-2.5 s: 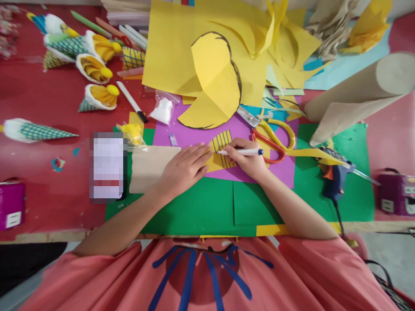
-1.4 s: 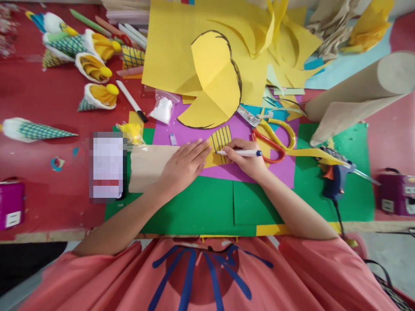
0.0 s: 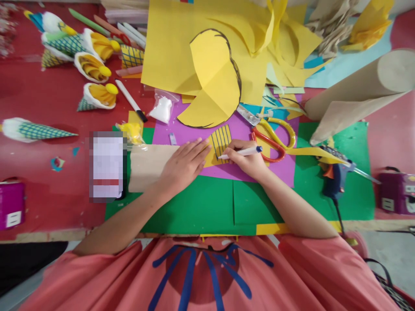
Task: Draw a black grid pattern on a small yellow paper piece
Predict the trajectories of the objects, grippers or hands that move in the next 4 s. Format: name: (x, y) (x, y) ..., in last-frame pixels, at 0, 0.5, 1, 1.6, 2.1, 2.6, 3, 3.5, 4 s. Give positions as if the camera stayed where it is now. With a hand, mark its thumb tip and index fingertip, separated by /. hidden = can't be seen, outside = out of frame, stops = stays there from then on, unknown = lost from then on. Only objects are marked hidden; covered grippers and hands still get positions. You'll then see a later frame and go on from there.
small yellow striped paper piece: (219, 146) (218, 146) (224, 153) (226, 159) (227, 160) (227, 160) (227, 157) (225, 155) (223, 151)
white marker with blue end: (241, 153) (241, 155) (251, 150) (247, 150) (241, 150) (241, 150) (245, 150) (241, 151) (246, 151)
left hand: (202, 161)/(212, 147) (203, 161)/(212, 147) (207, 167)/(217, 152) (210, 172)/(218, 160) (210, 171)/(216, 158) (210, 172)/(215, 159) (209, 172)/(215, 161) (209, 171)/(215, 159) (206, 168)/(215, 155)
right hand: (225, 151)/(230, 160) (226, 153)/(232, 163) (237, 140)/(234, 148) (230, 143)/(229, 149) (225, 144)/(225, 149) (226, 144)/(227, 150) (229, 143)/(229, 150) (227, 146)/(227, 152) (229, 144)/(232, 153)

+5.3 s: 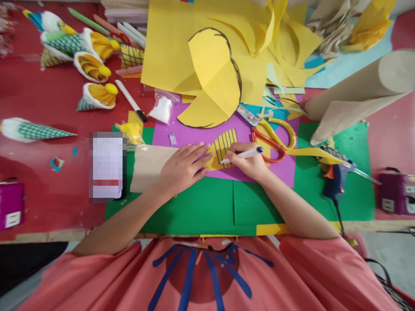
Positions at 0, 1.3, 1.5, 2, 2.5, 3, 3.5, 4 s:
white marker with blue end: (243, 155) (242, 159) (251, 149) (238, 152) (236, 152) (238, 153) (247, 154) (239, 154)
right hand: (226, 152)/(233, 162) (227, 157)/(234, 167) (237, 142)/(233, 152) (223, 149)/(220, 149) (222, 148)/(220, 150) (222, 150)/(221, 154) (231, 147)/(226, 150) (223, 151)/(224, 158)

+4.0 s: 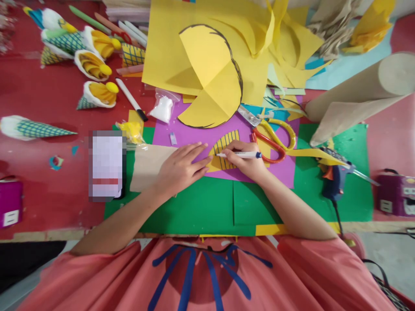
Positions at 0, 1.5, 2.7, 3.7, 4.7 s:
right hand: (224, 151)/(224, 158) (224, 160)/(235, 170) (224, 148)/(221, 147) (219, 152)/(217, 157) (219, 156)/(222, 164)

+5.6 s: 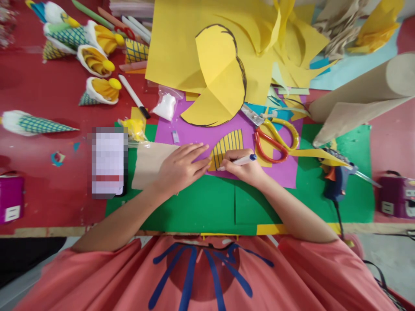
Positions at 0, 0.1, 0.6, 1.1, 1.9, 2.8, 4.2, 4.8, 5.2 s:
left hand: (206, 165)/(210, 160) (206, 165)/(210, 160) (205, 166)/(210, 160) (205, 166)/(211, 160) (207, 170)/(203, 169) (207, 171)/(204, 169) (199, 161)/(199, 166) (200, 161)/(209, 158) (200, 162)/(209, 158)
right hand: (224, 161)/(231, 171) (224, 159)/(229, 170) (221, 149)/(219, 152) (220, 153)/(217, 154) (217, 155)/(215, 158) (217, 158)/(219, 167) (216, 160)/(215, 167) (214, 161)/(213, 169) (215, 164)/(216, 172)

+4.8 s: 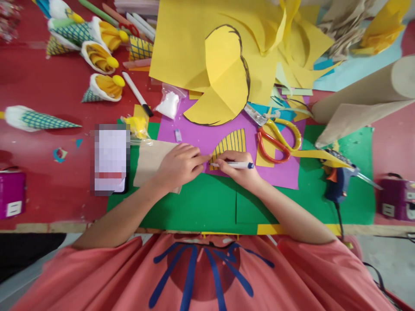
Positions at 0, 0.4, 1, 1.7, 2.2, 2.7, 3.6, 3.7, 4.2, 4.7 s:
small yellow striped paper piece: (231, 150) (231, 150) (231, 152) (213, 152) (208, 158) stops
white marker with blue end: (233, 165) (233, 166) (275, 149) (239, 163) (261, 142) (258, 143) (243, 146) (243, 145) (248, 144) (245, 145)
left hand: (203, 160)/(211, 157) (203, 161)/(211, 157) (202, 161)/(211, 157) (205, 169)/(216, 164) (209, 167)/(221, 156) stops
right hand: (216, 160)/(216, 168) (217, 164)/(218, 171) (262, 139)/(245, 139) (229, 165)/(220, 150) (258, 133)/(241, 128) (245, 137)/(240, 136) (227, 139)/(232, 146) (227, 139)/(232, 146) (233, 136)/(236, 146) (228, 139)/(233, 147)

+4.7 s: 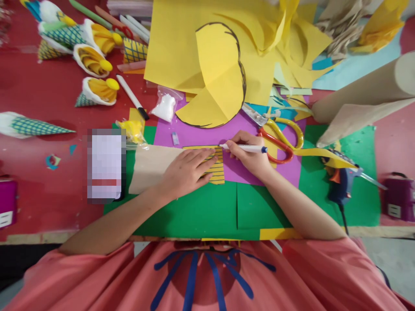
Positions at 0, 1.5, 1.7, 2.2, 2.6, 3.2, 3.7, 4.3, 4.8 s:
small yellow striped paper piece: (209, 162) (209, 162) (209, 162) (209, 163) (209, 162) (208, 159) (208, 159) (205, 155) (204, 153)
left hand: (210, 172)/(217, 160) (210, 172)/(217, 159) (210, 172)/(217, 159) (210, 172)/(217, 160) (210, 172)/(218, 159) (209, 170)/(218, 154) (209, 169)/(217, 153) (208, 167)/(215, 150) (207, 165)/(214, 146)

